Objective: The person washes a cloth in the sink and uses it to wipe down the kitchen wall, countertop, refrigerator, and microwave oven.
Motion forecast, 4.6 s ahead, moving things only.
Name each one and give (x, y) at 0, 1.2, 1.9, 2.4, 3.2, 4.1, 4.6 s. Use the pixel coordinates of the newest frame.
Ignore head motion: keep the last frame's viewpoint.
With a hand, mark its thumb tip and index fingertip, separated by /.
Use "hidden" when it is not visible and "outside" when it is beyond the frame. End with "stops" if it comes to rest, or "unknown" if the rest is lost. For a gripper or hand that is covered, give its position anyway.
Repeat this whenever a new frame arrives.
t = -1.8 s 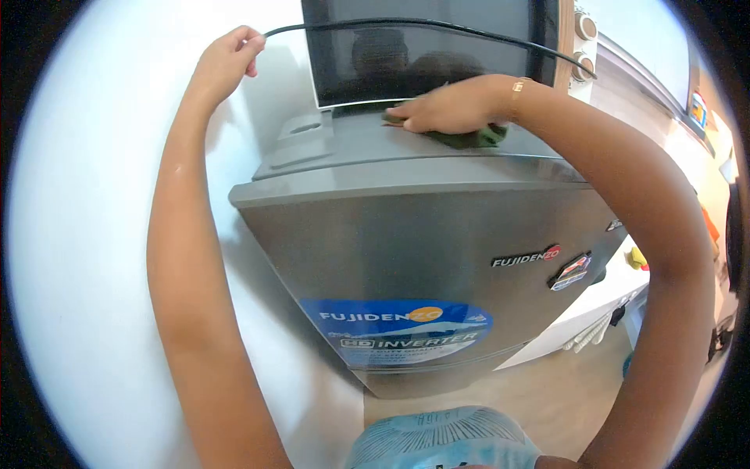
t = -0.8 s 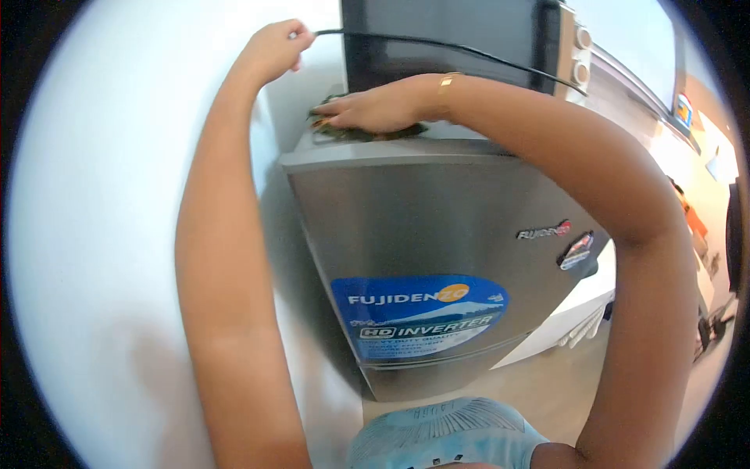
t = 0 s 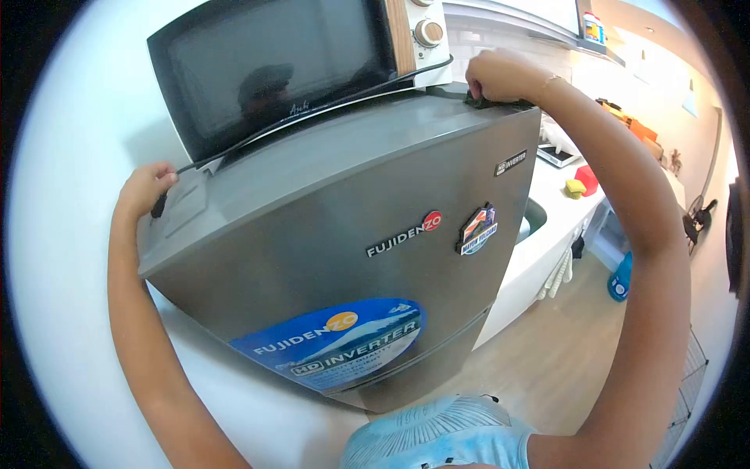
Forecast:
green and orange patterned cloth: (486, 101) (255, 10) (156, 67) (145, 77) (239, 128) (188, 87) outside
black power cord: (314, 110) (313, 128) stops
left hand: (172, 177)/(169, 180) (188, 154)/(186, 136) (187, 156)/(184, 149) (186, 163)/(187, 143) (192, 172)/(192, 170) (190, 175)/(187, 181) (191, 173)/(192, 175)
right hand: (482, 88)/(467, 90) (269, 39)/(260, 25) (176, 64)/(161, 56) (174, 67)/(148, 64) (260, 100)/(228, 129) (215, 89)/(187, 72) (339, 14)/outside

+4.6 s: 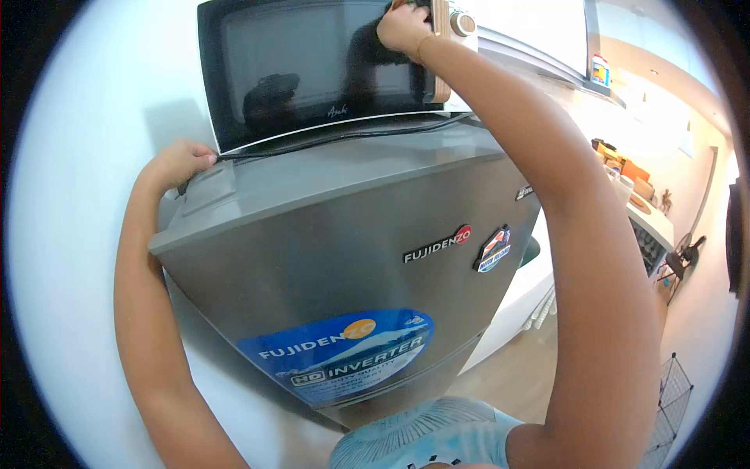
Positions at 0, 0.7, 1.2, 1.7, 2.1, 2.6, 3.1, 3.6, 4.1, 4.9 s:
green and orange patterned cloth: (401, 6) (324, 113) outside (241, 115) (398, 102) (252, 128) (410, 117) outside (458, 82) (478, 4)
left hand: (212, 157)/(211, 160) (213, 157)/(212, 159) (216, 155)/(212, 157) (214, 155)/(212, 157) (215, 153)/(214, 154) (214, 155)/(209, 159) (207, 154)/(203, 163) (208, 155)/(207, 161) (186, 157)/(181, 155) (186, 267)/(177, 228)
right hand: (390, 29)/(408, 15) (325, 115)/(328, 94) outside (291, 92)/(254, 111) (407, 86)/(398, 95) (292, 108)/(272, 126) (433, 113)/(429, 111) outside (472, 90)/(451, 92) (488, 11)/(477, 5)

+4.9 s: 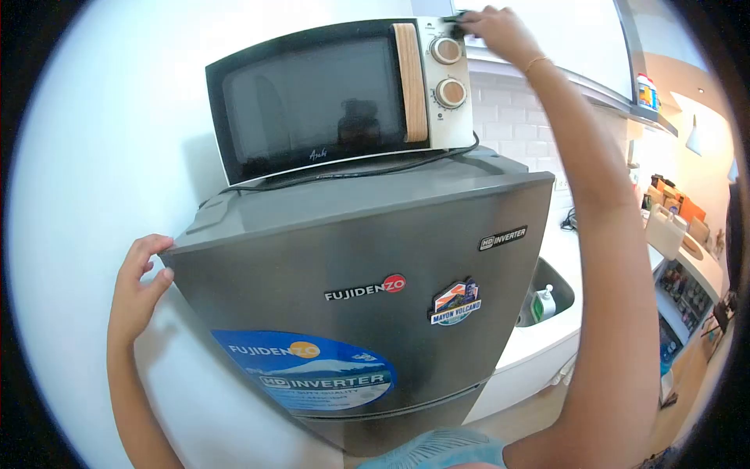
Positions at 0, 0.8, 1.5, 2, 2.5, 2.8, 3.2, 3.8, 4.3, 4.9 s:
green and orange patterned cloth: (458, 25) (417, 21) (445, 109) (460, 101) (326, 71) (248, 188) (460, 102) (638, 239) (551, 281) (511, 286)
left hand: (166, 267)/(168, 241) (113, 366)/(98, 339) (177, 412)/(155, 373) (181, 463)/(165, 437) outside outside/(226, 459) (281, 463)/(281, 450) (540, 400)/(546, 389) (553, 285)/(546, 288) (513, 275)/(508, 275)
right hand: (470, 29)/(458, 26) (453, 41)/(427, 27) (470, 117)/(451, 118) (478, 96)/(456, 88) (324, 62)/(312, 43) (241, 178)/(226, 186) (490, 90)/(436, 85) (652, 234)/(635, 218) (561, 275)/(557, 266) (506, 245)/(504, 252)

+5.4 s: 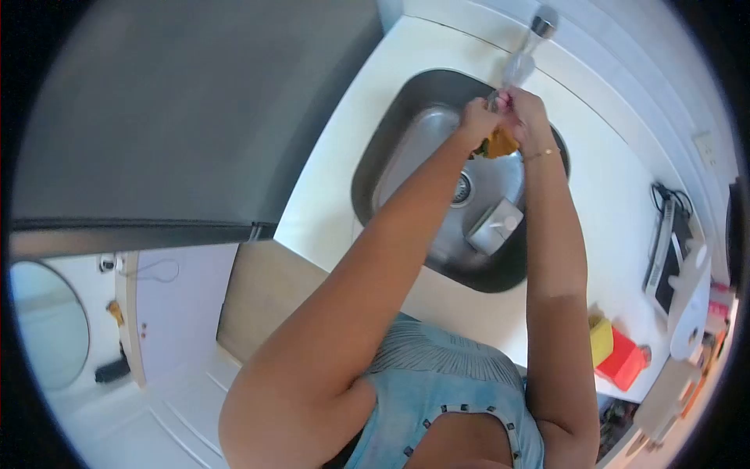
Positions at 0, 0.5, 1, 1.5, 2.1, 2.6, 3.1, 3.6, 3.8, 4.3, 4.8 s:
green and orange patterned cloth: (497, 143) (471, 147) (464, 148) (477, 143) (483, 131) (483, 147) (469, 158) (485, 157) (493, 157) hidden hidden
left hand: (505, 115)/(497, 104) (494, 122)/(496, 114) (490, 111)/(487, 98) (488, 109)/(490, 104) (497, 113)/(501, 99) (490, 133)/(491, 122) (448, 141)/(451, 150) (498, 185)/(487, 174) (479, 144)/(479, 147) (523, 177)/(514, 187) (505, 190)/(494, 189)
right hand: (504, 81)/(497, 83) (477, 94)/(471, 93) (487, 87)/(480, 90) (484, 82)/(476, 85) (506, 77)/(495, 85) (487, 133)/(469, 143) (493, 130)/(481, 151) (490, 157)/(478, 143) (502, 125)/(492, 143) (445, 198)/(466, 185) (419, 208)/(419, 192)

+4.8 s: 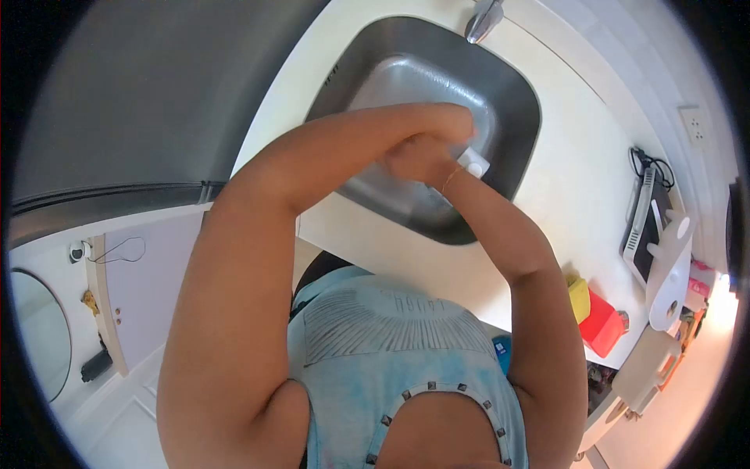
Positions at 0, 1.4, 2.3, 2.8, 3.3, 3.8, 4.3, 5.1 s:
green and orange patterned cloth: hidden (411, 161) (143, 187) (138, 172) hidden hidden (30, 224) (27, 185)
left hand: (471, 136)/(459, 136) (316, 133)/(353, 87) (172, 317)/(172, 311) (144, 277)/(146, 270) (128, 245)/(132, 239) (131, 225)/(135, 218) (135, 222)/(141, 215) (136, 238)/(141, 233)
right hand: (375, 153)/(375, 137) (446, 163)/(424, 123) (146, 192)/(132, 181) (143, 179)/(128, 174) unknown

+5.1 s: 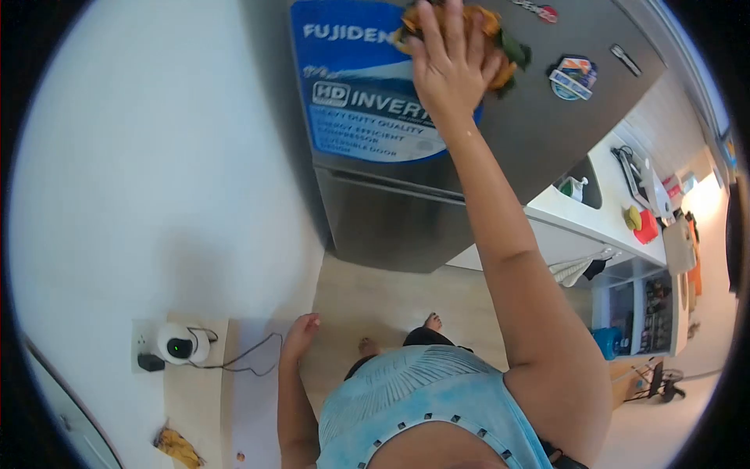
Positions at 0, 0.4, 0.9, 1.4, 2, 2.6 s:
green and orange patterned cloth: (469, 45) (360, 135) (370, 144) (498, 184) (329, 168) (450, 209)
left hand: (317, 318)/(316, 314) (330, 335)/(329, 331) (357, 334)/(356, 330) (369, 334)/(367, 330) (363, 359)/(359, 354) (384, 330)/(381, 325)
right hand: (424, 43)/(425, 7) (358, 148)/(330, 137) (385, 157)/(353, 152) (491, 195)/(465, 190) (336, 184)/(313, 177) (464, 214)/(448, 203)

